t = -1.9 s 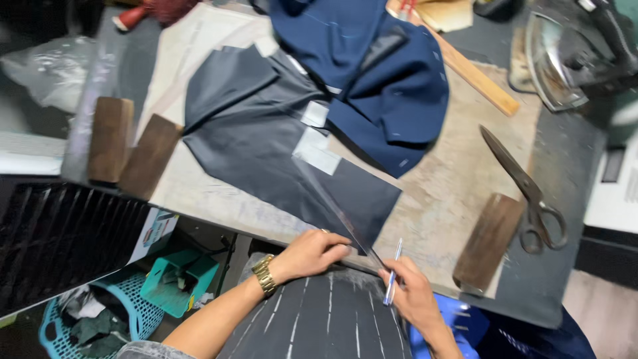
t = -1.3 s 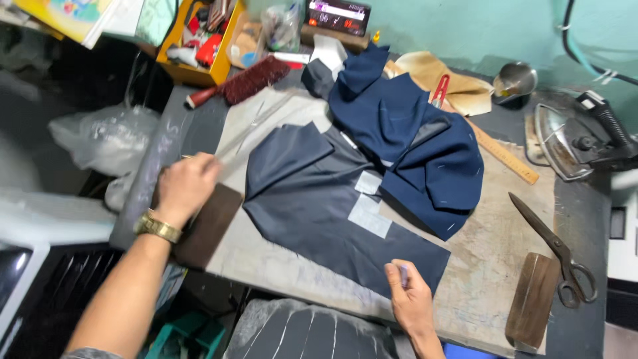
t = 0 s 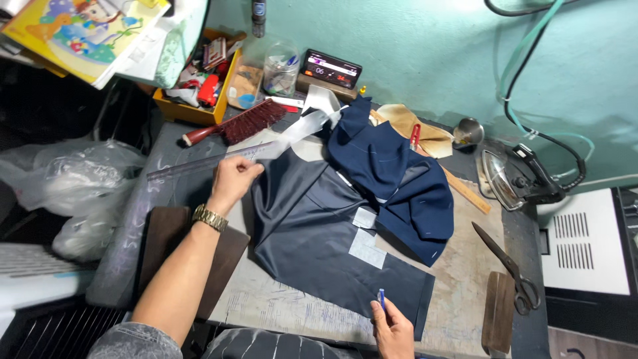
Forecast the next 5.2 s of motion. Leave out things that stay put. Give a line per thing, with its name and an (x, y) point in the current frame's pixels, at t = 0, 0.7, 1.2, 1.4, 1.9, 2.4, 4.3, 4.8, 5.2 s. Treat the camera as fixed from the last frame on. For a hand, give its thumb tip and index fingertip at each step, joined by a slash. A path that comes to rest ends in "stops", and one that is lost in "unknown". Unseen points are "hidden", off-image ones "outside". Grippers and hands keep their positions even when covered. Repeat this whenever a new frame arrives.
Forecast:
clear straight ruler: (209, 161) (209, 161) (240, 159) (254, 170) (232, 193) stops
blue and white pen: (383, 303) (264, 199) (196, 181) (211, 185) (241, 133) (297, 41) hidden hidden hidden
translucent curved ruler: (289, 137) (28, 114) (124, 194) (158, 171) (159, 168) (149, 177) (170, 180) stops
left hand: (261, 169)/(253, 175) (21, 224)/(5, 198) (106, 227)/(100, 215) (137, 188)/(137, 181) (158, 157)/(159, 160) (149, 197)/(148, 193) outside outside unknown
right hand: (374, 303)/(372, 299) (255, 204)/(259, 204) (195, 181)/(197, 176) (211, 184)/(209, 178) (231, 134)/(238, 138) (290, 36)/(289, 34) unknown

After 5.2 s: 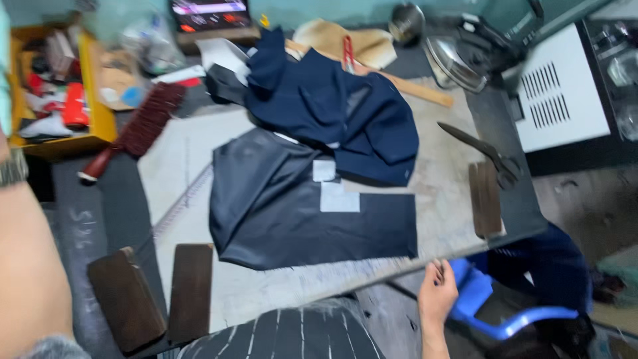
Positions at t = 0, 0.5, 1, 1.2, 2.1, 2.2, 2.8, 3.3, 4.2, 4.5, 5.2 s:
navy jacket piece with grey lining: (314, 155) (314, 155) (314, 155) (314, 155) (338, 147) (340, 147) (298, 120) (350, 177) (357, 178) (428, 87) (289, 180)
dark wooden block: (190, 292) (199, 275) (209, 290) stops
right hand: (433, 266)/(442, 260) (434, 233)/(441, 228) (430, 209)/(434, 202) (426, 198)/(429, 189) (407, 201)/(401, 193) (408, 198)/(401, 192) (447, 244)/(435, 242) (442, 196)/(443, 184) (487, 163)/(474, 160) (611, 170)/(561, 108) (385, 153)/(401, 147)

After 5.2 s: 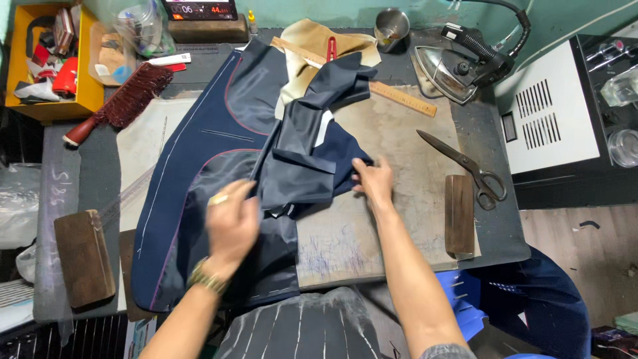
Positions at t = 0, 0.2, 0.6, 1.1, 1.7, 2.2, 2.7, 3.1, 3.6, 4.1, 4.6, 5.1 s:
navy jacket piece with grey lining: (254, 175) (252, 173) (217, 168) (213, 185) (215, 189) (278, 199) (286, 188) (276, 187) (272, 141) (273, 165) (275, 170) (282, 169)
left hand: (248, 200)/(250, 184) (310, 166)/(314, 150) (139, 143)/(143, 150) (160, 170)/(155, 157) (188, 190)/(194, 175) (326, 151)/(327, 138) (220, 92)/(215, 90) (221, 111)/(206, 110) (223, 135)/(212, 118) (277, 261)/(273, 252) (193, 256)/(177, 249) (200, 258)/(193, 262)
right hand: (356, 161)/(376, 158) (342, 151)/(354, 141) (293, 173)/(298, 164) (245, 148)/(254, 128) (277, 216)/(261, 198) (348, 284)/(355, 294) (390, 205)/(396, 214) (367, 117)/(369, 114) (329, 124)/(346, 113) (317, 214)/(318, 210) (369, 224)/(382, 208) (356, 178)/(359, 170)

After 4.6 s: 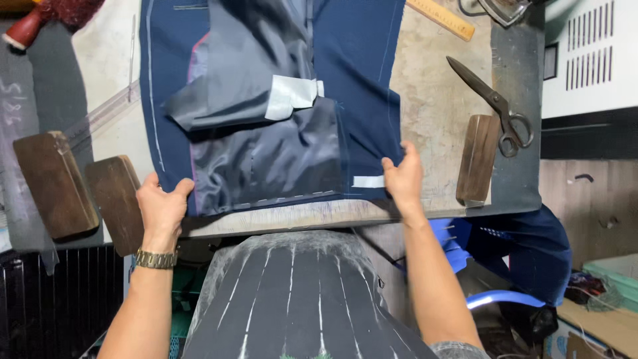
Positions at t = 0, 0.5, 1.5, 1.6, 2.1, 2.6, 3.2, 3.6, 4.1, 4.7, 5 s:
navy jacket piece with grey lining: (279, 90) (287, 89) (279, 86) (277, 84) (282, 88) (291, 91) (291, 84) (290, 80) (291, 88) (280, 94) (279, 95)
left hand: (186, 184)/(167, 176) (193, 187)/(186, 190) (318, 197)/(332, 207) (321, 198)/(333, 207) (307, 207)/(303, 201) (319, 203)/(314, 198) (324, 207)/(319, 204) (297, 207)/(300, 201) (234, 165)/(239, 159) (181, 177)/(170, 181) (176, 174)/(166, 200)
right hand: (383, 162)/(399, 145) (376, 107)/(381, 96) (362, 13)/outside (335, 5)/outside (341, 18)/(345, 2) (416, 197)/(435, 194) (357, 205)/(368, 204) (358, 204)/(367, 206) (368, 202)/(377, 201) (374, 192)/(381, 190) (349, 192)/(355, 189)

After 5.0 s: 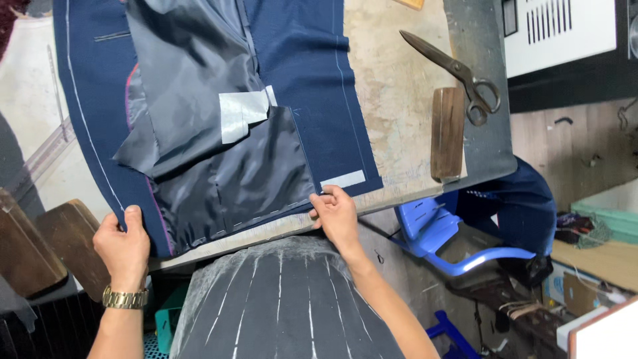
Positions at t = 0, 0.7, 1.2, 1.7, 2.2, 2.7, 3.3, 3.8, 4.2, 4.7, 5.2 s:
navy jacket piece with grey lining: (224, 105) (225, 93) (226, 79) (232, 77) (228, 86) (234, 84) (241, 80) (248, 77) (247, 85) (247, 91) (255, 91)
left hand: (130, 209)/(125, 238) (192, 154)/(181, 141) (139, 132)/(152, 139) (177, 139)/(205, 155) (152, 112)/(151, 111) (225, 87)/(214, 84) (248, 84)/(252, 77) (285, 107)/(286, 100) (296, 108)/(295, 99) (295, 98)/(289, 94) (287, 117)/(298, 109)
right hand: (314, 195)/(321, 189) (304, 183)/(311, 177) (266, 172)/(266, 167) (267, 138)/(257, 147) (257, 190)/(260, 187) (269, 196)/(274, 191) (305, 190)/(308, 187) (316, 190)/(318, 189) (310, 168)/(317, 161) (273, 144)/(281, 129) (275, 139)/(282, 125)

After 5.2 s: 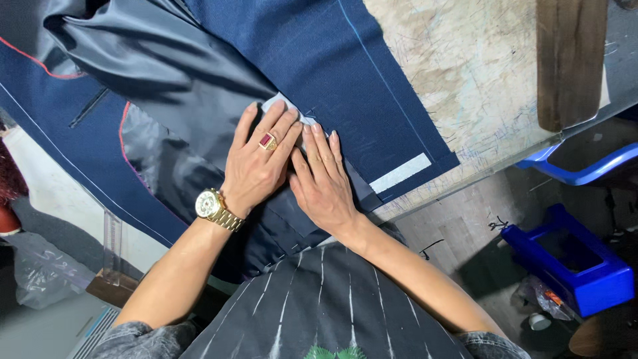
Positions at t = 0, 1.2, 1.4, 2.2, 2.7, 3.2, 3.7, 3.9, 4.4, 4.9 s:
navy jacket piece with grey lining: (244, 105) (256, 111) (273, 114) (256, 108) (257, 103) (260, 103) (279, 107) (282, 112) (288, 117) (285, 119)
left hand: (292, 141)/(303, 124) (302, 141)/(314, 125) (300, 143)/(314, 127) (301, 150)/(315, 133) stops
right hand: (290, 167)/(292, 145) (316, 219)/(318, 205) (329, 227)/(332, 214) (327, 232)/(332, 218) (327, 231)/(333, 217) (327, 231)/(332, 216) (330, 235)/(334, 222) (331, 239)/(336, 226) (328, 246)/(330, 236) (325, 249)/(328, 241)

